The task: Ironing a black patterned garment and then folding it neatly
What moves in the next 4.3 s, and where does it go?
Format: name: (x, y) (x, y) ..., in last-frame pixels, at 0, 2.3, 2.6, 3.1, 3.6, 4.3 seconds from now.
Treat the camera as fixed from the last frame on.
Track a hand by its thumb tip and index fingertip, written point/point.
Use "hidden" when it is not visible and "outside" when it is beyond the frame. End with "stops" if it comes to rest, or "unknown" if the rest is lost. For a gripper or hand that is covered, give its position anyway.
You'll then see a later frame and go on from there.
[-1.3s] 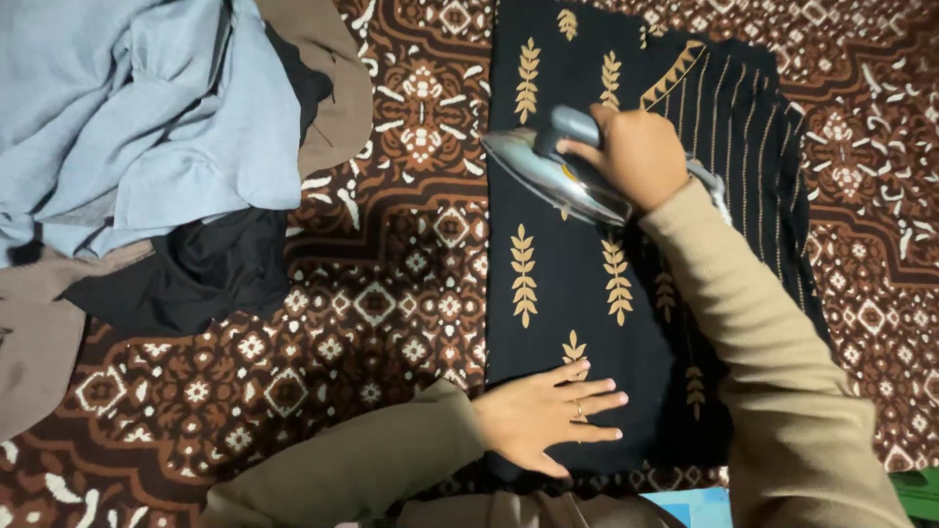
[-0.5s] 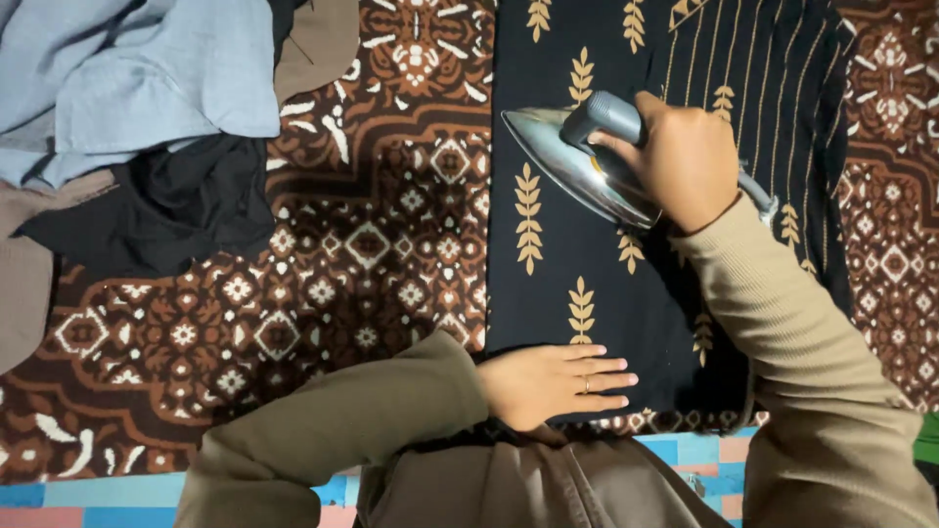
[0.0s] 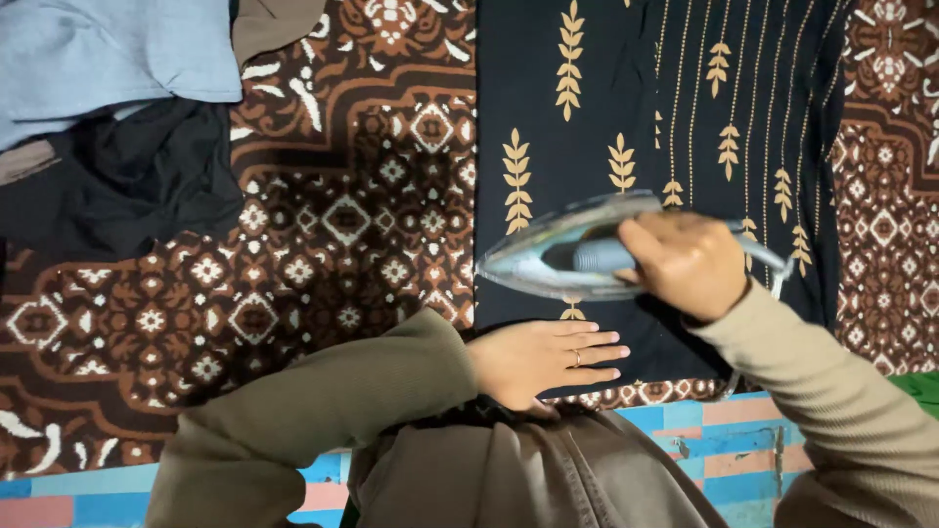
blue-grey clothes iron: (584, 257) outside (579, 237) (604, 87) outside outside
left hand: (549, 422)/(619, 370) (545, 367)/(578, 353) (554, 388)/(603, 377) (558, 387)/(619, 373) (564, 366)/(608, 358) (550, 354)/(573, 342)
right hand: (613, 266)/(636, 244) outside (622, 239)/(617, 210) (638, 50)/(642, 41) outside outside

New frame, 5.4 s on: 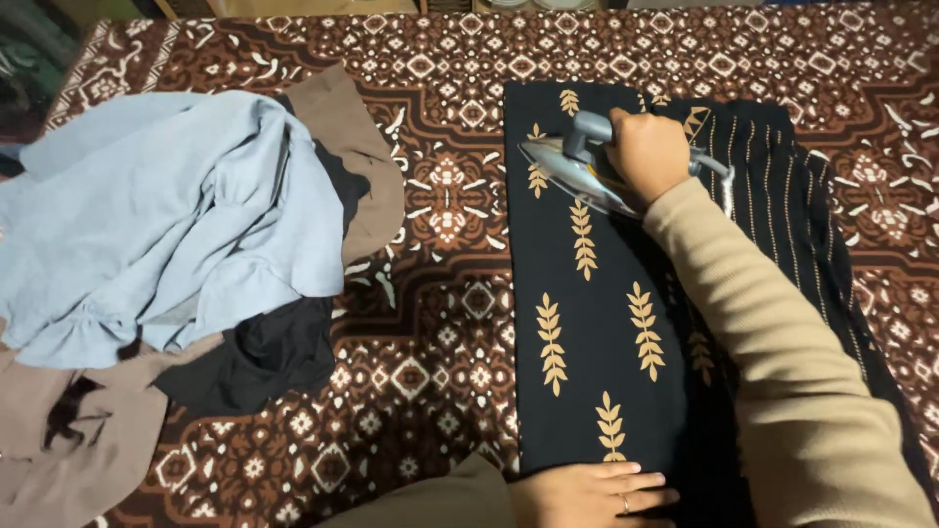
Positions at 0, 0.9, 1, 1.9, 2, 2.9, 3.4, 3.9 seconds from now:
blue-grey clothes iron: (591, 166) (614, 375) (616, 382) (627, 520) (629, 517) outside outside outside
black garment with gold leaf pattern: (678, 279) (678, 279) (678, 279) (678, 279) (678, 279) (678, 279) (678, 279) (682, 316)
left hand: outside/(665, 522) (527, 333)/(546, 310) (526, 329)/(546, 308) (531, 330)/(546, 308) (531, 331)/(546, 309) (636, 511)/(652, 440) outside/(673, 499) outside
right hand: (611, 143)/(618, 132) (642, 339)/(641, 324) (642, 351)/(644, 332) (682, 507)/(659, 485) (682, 495)/(663, 477) outside outside outside

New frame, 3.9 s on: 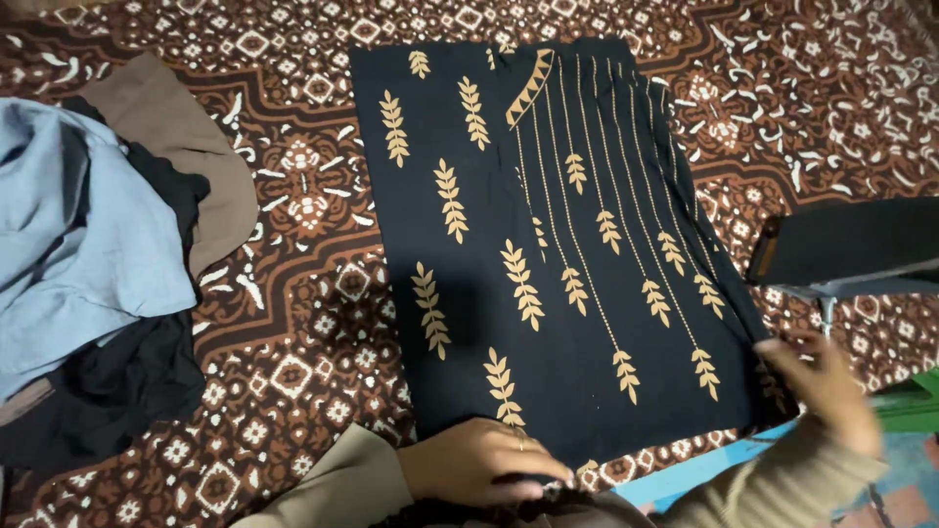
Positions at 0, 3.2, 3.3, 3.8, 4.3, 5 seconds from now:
black garment with gold leaf pattern: (558, 257) (491, 236) (478, 232) (476, 274) (475, 287) (471, 265)
right hand: (779, 350)/(806, 340) (497, 38)/outside (503, 58)/(506, 19) (593, 402)/(607, 380) (605, 459)/(583, 371) (811, 283)/(801, 271)

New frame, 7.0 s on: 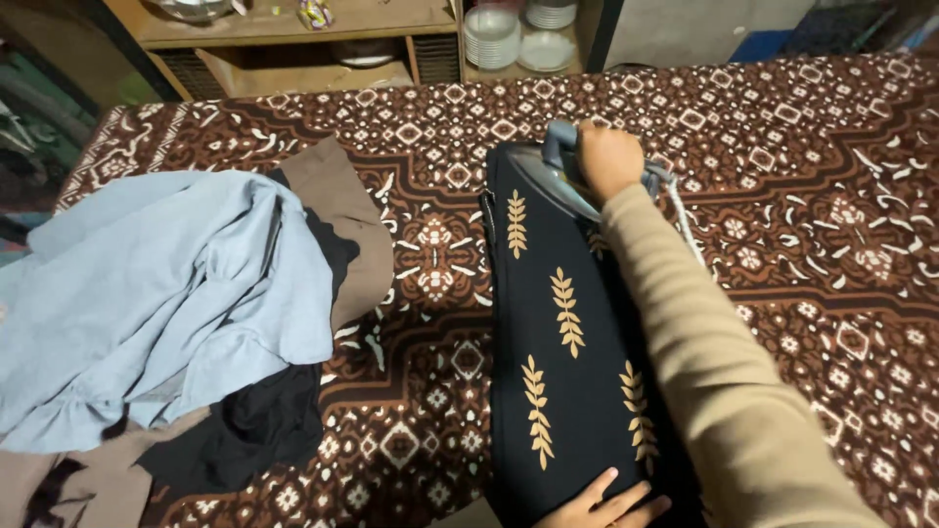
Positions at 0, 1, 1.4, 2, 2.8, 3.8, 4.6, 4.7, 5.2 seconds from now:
blue-grey clothes iron: (565, 173) (591, 239) (592, 285) (569, 399) (593, 486) (594, 495) (598, 492) (586, 465) outside
left hand: (633, 522)/(657, 501) outside outside (509, 402)/(482, 398) (511, 430)/(495, 432) (511, 430)/(490, 434) (513, 430)/(490, 434) (513, 430)/(490, 431) (537, 429)/(517, 436)
right hand: (585, 144)/(589, 143) (619, 208)/(624, 199) (625, 249)/(624, 229) (631, 351)/(621, 329) (671, 497)/(641, 458) (693, 505)/(667, 469) outside/(670, 488) (674, 477)/(658, 444) outside

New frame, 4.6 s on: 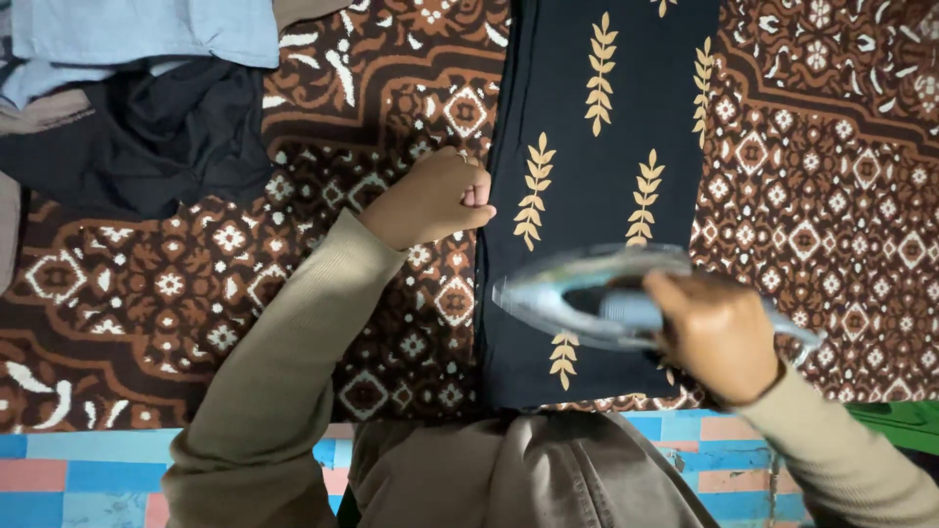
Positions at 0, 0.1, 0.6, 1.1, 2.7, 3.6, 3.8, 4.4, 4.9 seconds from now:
blue-grey clothes iron: (602, 298) (603, 269) (621, 349) (639, 104) outside (616, 82) outside outside (612, 228)
left hand: (491, 212)/(464, 211) (493, 212)/(465, 209) (545, 218)/(519, 222) (554, 391)/(613, 330) (550, 378)/(609, 331) (533, 393)/(604, 356) (541, 379)/(602, 353) (540, 376)/(596, 350) (535, 193)/(545, 180)
right hand: (657, 334)/(648, 298) (654, 288)/(654, 256) (686, 384)/(661, 339) (690, 97)/(703, 63) outside (670, 71)/(685, 44) outside outside (659, 233)/(652, 182)

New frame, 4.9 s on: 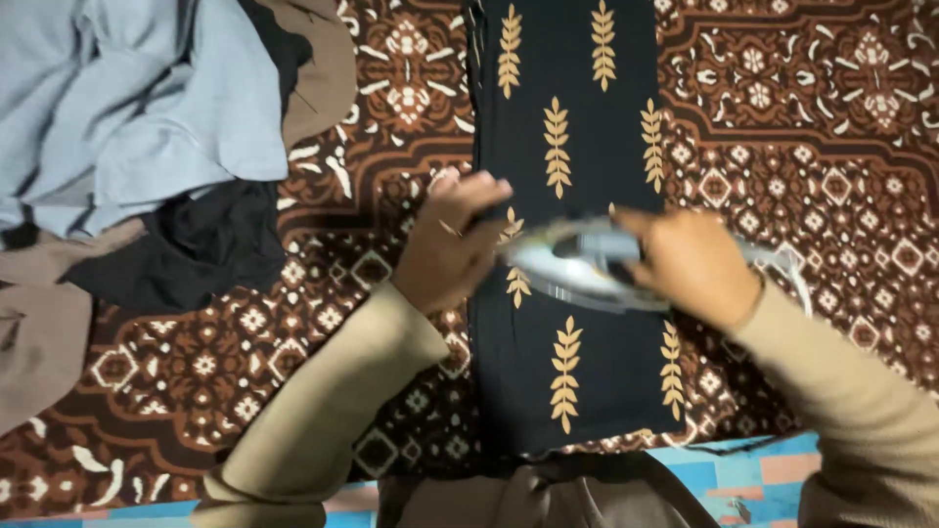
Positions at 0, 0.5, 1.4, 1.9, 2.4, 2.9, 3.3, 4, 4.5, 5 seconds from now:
blue-grey clothes iron: (590, 264) (600, 330) (627, 422) (612, 230) (582, 370) (559, 293) (551, 343) (635, 369) (630, 305) (598, 271)
left hand: (508, 243)/(513, 230) (509, 244)/(515, 202) (507, 240)/(515, 201) (494, 232)/(509, 199) (479, 228)/(501, 196) (485, 229)/(491, 192) (490, 275)/(486, 183) (482, 274)/(496, 192) (495, 293)/(486, 189) (518, 272)/(511, 196)
right hand: (634, 263)/(616, 218) (644, 342)/(639, 304) (689, 457)/(660, 413) (650, 217)/(655, 197) (635, 399)/(605, 354) (573, 293)/(560, 259) (560, 349)/(554, 306) (658, 398)/(646, 344) (650, 317)/(643, 283) (621, 277)/(615, 248)

